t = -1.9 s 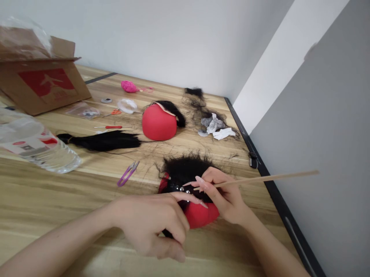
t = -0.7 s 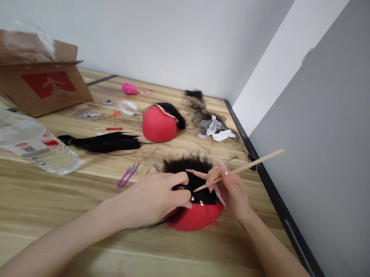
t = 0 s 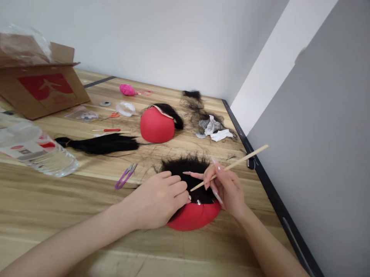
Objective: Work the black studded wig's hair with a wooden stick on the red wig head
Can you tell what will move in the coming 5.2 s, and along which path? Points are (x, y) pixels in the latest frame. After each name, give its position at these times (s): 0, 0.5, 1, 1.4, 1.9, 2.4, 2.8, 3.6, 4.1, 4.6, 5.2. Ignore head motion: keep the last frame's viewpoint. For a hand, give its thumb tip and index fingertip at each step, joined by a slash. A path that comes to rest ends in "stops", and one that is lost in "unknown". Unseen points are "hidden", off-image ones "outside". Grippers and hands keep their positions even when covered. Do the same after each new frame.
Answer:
long wooden stick: (230, 167) (228, 166) (226, 165) (224, 163) (223, 162) (220, 163) (221, 163) (217, 161) stops
left hand: (188, 198)/(180, 204) (190, 212)/(174, 222) (186, 203)/(164, 218) (187, 206)/(166, 218) (187, 208)/(166, 216) (188, 208)/(166, 216) (188, 209)/(167, 216) (188, 210)/(166, 217) (188, 211)/(167, 217) (189, 212)/(167, 215) (189, 213)/(166, 213)
right hand: (215, 165)/(204, 186) (214, 165)/(204, 185) (212, 164)/(204, 183) (210, 161)/(204, 183) (206, 163)/(204, 184) (203, 169)/(205, 186) (204, 169)/(206, 187) (201, 164)/(202, 181) (201, 163)/(204, 180) (199, 165)/(201, 182) (199, 164)/(203, 182)

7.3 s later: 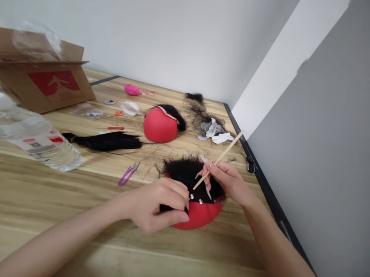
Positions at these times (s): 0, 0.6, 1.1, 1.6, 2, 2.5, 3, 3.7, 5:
long wooden stick: (218, 160) (229, 169) (230, 170) (231, 172) (228, 170) (226, 166) (237, 165) (223, 164) (227, 181)
left hand: (190, 220)/(168, 219) (191, 244)/(170, 248) (191, 238)/(173, 246) (193, 239)/(172, 247) (193, 237)/(174, 244) (193, 237)/(175, 243) (193, 236)/(174, 241) (193, 226)/(178, 233) (201, 251)/(169, 241)
right hand: (205, 162)/(204, 178) (210, 171)/(205, 190) (212, 175)/(207, 192) (211, 177)/(206, 192) (211, 172)/(207, 187) (211, 170)/(210, 182) (216, 171)/(210, 185) (216, 163)/(211, 171) unknown

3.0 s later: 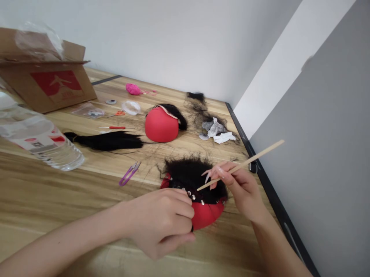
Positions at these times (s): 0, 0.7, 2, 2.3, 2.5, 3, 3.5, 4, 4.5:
long wooden stick: (240, 165) (226, 164) (229, 182) (230, 185) (223, 186) (221, 192) (218, 200) (213, 200) (220, 185)
left hand: (195, 238)/(175, 243) (195, 228)/(179, 234) (204, 254)/(170, 243) (205, 249)/(174, 236) (204, 232)/(180, 227) (194, 204)/(191, 205) (192, 195)/(182, 198) (192, 194)/(186, 199) (166, 160)/(159, 182)
right hand: (219, 172)/(213, 185) (218, 163)/(213, 172) unknown

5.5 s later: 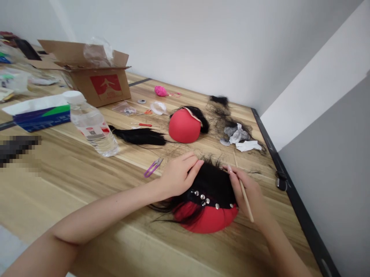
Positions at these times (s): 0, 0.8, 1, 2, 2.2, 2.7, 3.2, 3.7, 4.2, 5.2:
long wooden stick: (243, 190) (293, 201) (287, 196) (265, 183) (266, 182) (267, 183) (268, 184) (265, 181) (267, 183) (261, 178)
left hand: (202, 162)/(197, 174) (208, 170)/(203, 185) (209, 170)/(202, 186) (205, 168)/(199, 184) (205, 168)/(199, 184) (205, 168)/(199, 184) (205, 168)/(199, 184) (206, 168)/(199, 184) (206, 168)/(200, 184) (207, 207)/(195, 205)
right hand: (229, 174)/(223, 169) (296, 182)/(254, 164) (243, 184)/(246, 195) (216, 178)/(217, 195) (216, 179)/(218, 196) (215, 181)/(216, 197) (216, 180)/(216, 196) (217, 177)/(217, 196) (215, 179)/(214, 197) (225, 174)/(214, 193)

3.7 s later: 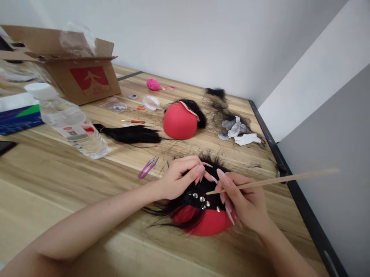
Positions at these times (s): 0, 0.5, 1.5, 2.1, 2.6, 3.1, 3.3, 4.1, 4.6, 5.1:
long wooden stick: (273, 181) (276, 183) (268, 179) (268, 178) (263, 177) (262, 174) (263, 173) (261, 174) stops
left hand: (205, 169)/(198, 186) (205, 168)/(198, 186) (207, 212)/(194, 210) (207, 203)/(195, 207) (203, 211)/(195, 213) (208, 235)/(195, 235) (208, 238)/(198, 239) (215, 252)/(193, 246) (214, 253)/(192, 248) (216, 255)/(192, 248)
right hand: (218, 178)/(218, 198) (215, 180)/(215, 200) (227, 175)/(215, 195) (232, 170)/(221, 193) (234, 170)/(225, 194) (232, 169)/(225, 193) (231, 169)/(225, 193) (229, 171)/(225, 194) stops

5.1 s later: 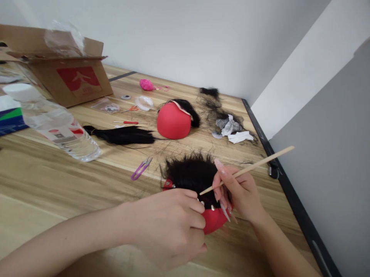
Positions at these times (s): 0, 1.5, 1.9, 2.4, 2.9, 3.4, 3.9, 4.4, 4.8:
left hand: (206, 252)/(183, 247) (204, 248)/(185, 241) (205, 246)/(186, 241) (206, 248)/(187, 242) (206, 247)/(187, 241) (205, 249)/(187, 243) (205, 250)/(188, 242) (202, 248)/(186, 245) (199, 256)/(180, 253)

